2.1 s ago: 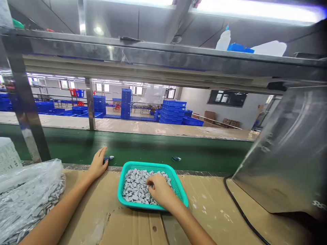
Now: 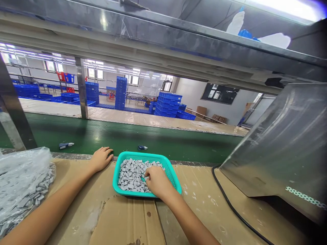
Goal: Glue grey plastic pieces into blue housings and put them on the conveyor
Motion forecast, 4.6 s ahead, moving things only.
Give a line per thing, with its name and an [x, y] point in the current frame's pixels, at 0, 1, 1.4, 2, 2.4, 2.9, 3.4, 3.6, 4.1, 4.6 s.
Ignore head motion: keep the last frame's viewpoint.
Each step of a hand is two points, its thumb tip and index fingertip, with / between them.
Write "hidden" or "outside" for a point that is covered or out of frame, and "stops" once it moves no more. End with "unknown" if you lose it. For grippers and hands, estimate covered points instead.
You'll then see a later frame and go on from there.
blue housing with grey tip: [143, 148] [122, 141] [120, 178] [123, 206] [121, 193] [124, 191] [126, 203] [127, 208] [124, 205] [109, 175]
small grey plastic piece: hidden [145, 169] [131, 184] [138, 215] outside outside [142, 215] [138, 206] [133, 203] hidden
left hand: [113, 154]/[113, 151] [124, 144]/[126, 140] [134, 185]/[131, 184] [135, 204]/[139, 196] [128, 192]/[134, 178] [128, 193]/[129, 181] [130, 209]/[128, 195] [130, 215]/[129, 200] [131, 210]/[128, 195] [116, 170]/[118, 168]
right hand: [151, 180]/[145, 180] [147, 173]/[142, 172] [131, 183]/[136, 182] [148, 223]/[140, 229] outside outside [148, 222]/[142, 220] [143, 210]/[140, 207] [139, 208]/[133, 210] [146, 175]/[140, 167]

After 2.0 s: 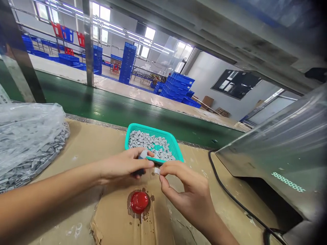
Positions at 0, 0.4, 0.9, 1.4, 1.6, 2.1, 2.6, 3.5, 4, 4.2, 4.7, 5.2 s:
blue housing with grey tip: [142, 163] [140, 155] [143, 154] [146, 162] [147, 165] [144, 162] [129, 136] [122, 118] [119, 112] stops
small grey plastic piece: [157, 171] [145, 200] [145, 203] [160, 171] [155, 165] [150, 162] hidden hidden hidden hidden hidden hidden
small grey plastic piece: hidden hidden hidden hidden hidden hidden hidden [150, 146] [154, 141] [154, 137] [159, 137] [158, 136]
left hand: [155, 163]/[156, 158] [147, 154]/[151, 144] [147, 154]/[146, 146] [148, 166]/[146, 156] [149, 170]/[147, 160] [149, 167]/[146, 156] [134, 135]/[137, 134] [135, 115]/[136, 107] [153, 147]/[158, 143] [157, 141]/[159, 136] [160, 134]/[158, 132] [161, 137]/[156, 132]
right hand: [165, 178]/[159, 180] [155, 205]/[147, 208] [155, 206]/[147, 210] [165, 177]/[160, 175] [160, 168]/[157, 166] [156, 167]/[151, 167] [159, 144]/[153, 137] [156, 148]/[147, 148] [156, 150]/[151, 146] [158, 143]/[153, 137] [161, 139]/[158, 135] [162, 137]/[158, 137]

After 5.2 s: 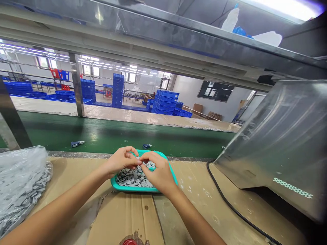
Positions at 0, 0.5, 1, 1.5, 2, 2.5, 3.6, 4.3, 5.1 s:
blue housing with grey tip: [147, 146] [147, 146] [129, 143] [108, 176] [88, 210] [99, 220] [100, 144] [104, 146] [104, 146]
small grey plastic piece: [140, 161] [149, 167] outside outside outside [136, 196] hidden hidden hidden
left hand: [143, 161]/[138, 157] [146, 151]/[146, 150] [131, 146]/[133, 140] [126, 159]/[131, 152] [128, 193]/[125, 182] [132, 212]/[124, 196] [107, 145]/[110, 138] [103, 140]/[102, 133] [149, 161]/[145, 162]
right hand: [143, 162]/[139, 163] [153, 167]/[149, 171] outside outside outside [143, 201]/[136, 201] [145, 177]/[138, 178] [146, 167]/[140, 166] [148, 163]/[148, 164]

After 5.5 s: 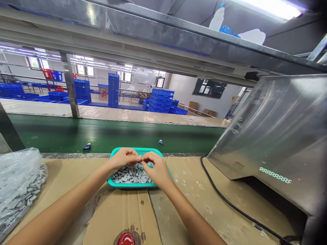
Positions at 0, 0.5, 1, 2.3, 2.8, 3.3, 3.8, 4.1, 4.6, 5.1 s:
blue housing with grey tip: [160, 142] [160, 142] hidden [80, 174] [96, 177] [110, 213] [118, 226] [117, 226] [89, 191] [94, 140]
small grey plastic piece: [141, 159] [140, 159] hidden [124, 244] [126, 242] [141, 219] [133, 222] [130, 223] [111, 182] hidden
left hand: [144, 158]/[137, 160] [139, 148]/[139, 146] unknown
right hand: [144, 162]/[140, 162] [145, 163]/[142, 162] [144, 166]/[140, 166] [136, 244]/outside outside [145, 225]/[140, 225] [139, 227]/[134, 227] [140, 234]/[129, 236] [142, 234]/[131, 208] [151, 169]/[142, 170]

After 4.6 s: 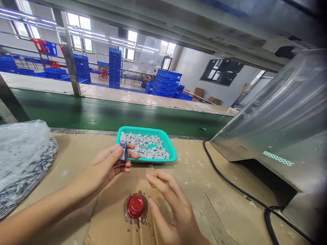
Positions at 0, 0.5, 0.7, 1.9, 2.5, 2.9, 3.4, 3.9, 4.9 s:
blue housing with grey tip: [123, 149] [109, 110] [112, 119] [88, 115] [88, 115] [88, 115] [88, 115] [88, 115] hidden
blue housing with grey tip: [202, 129] [202, 129] [202, 129] [202, 129] [202, 129] [202, 129] [202, 129] [202, 129] [150, 122]
left hand: [127, 146]/[134, 147] [106, 119]/[105, 124] [109, 123]/[107, 122] [118, 131]/[120, 133] [118, 131]/[120, 133] [118, 131]/[120, 133] [117, 131]/[120, 133] [148, 137]/[145, 137] [152, 122]/[153, 120]
right hand: [156, 197]/[147, 176] [159, 148]/[150, 148] [156, 147]/[149, 149] [155, 146]/[148, 148] [154, 146]/[149, 149] [156, 146]/[151, 149] [157, 147]/[151, 147] [148, 138]/[145, 138] [150, 144]/[146, 146]

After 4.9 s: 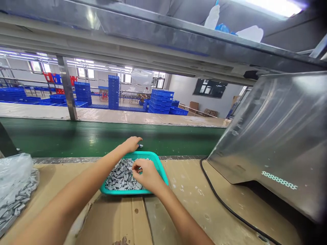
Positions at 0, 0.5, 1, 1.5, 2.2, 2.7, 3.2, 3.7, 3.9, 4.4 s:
blue housing with grey tip: [139, 144] [125, 133] [89, 190] [83, 193] [91, 214] [88, 193] [96, 199] [94, 181] [87, 160] [100, 144]
small grey plastic piece: hidden hidden outside outside [126, 206] [125, 179] [118, 187] [108, 182] hidden hidden
left hand: [142, 144]/[143, 141] [129, 136]/[129, 135] [110, 190]/[114, 182] [110, 194]/[115, 182] [117, 209]/[119, 199] [111, 191]/[115, 181] [113, 200]/[114, 193] [106, 173]/[111, 167] [90, 156]/[94, 148] [105, 147]/[106, 142]
right hand: [137, 171]/[132, 173] [136, 170]/[131, 172] outside outside [132, 213]/[127, 209] [125, 181]/[127, 177] [125, 191]/[119, 190] [118, 199]/[107, 179] [134, 175]/[128, 166] [140, 178]/[135, 174]

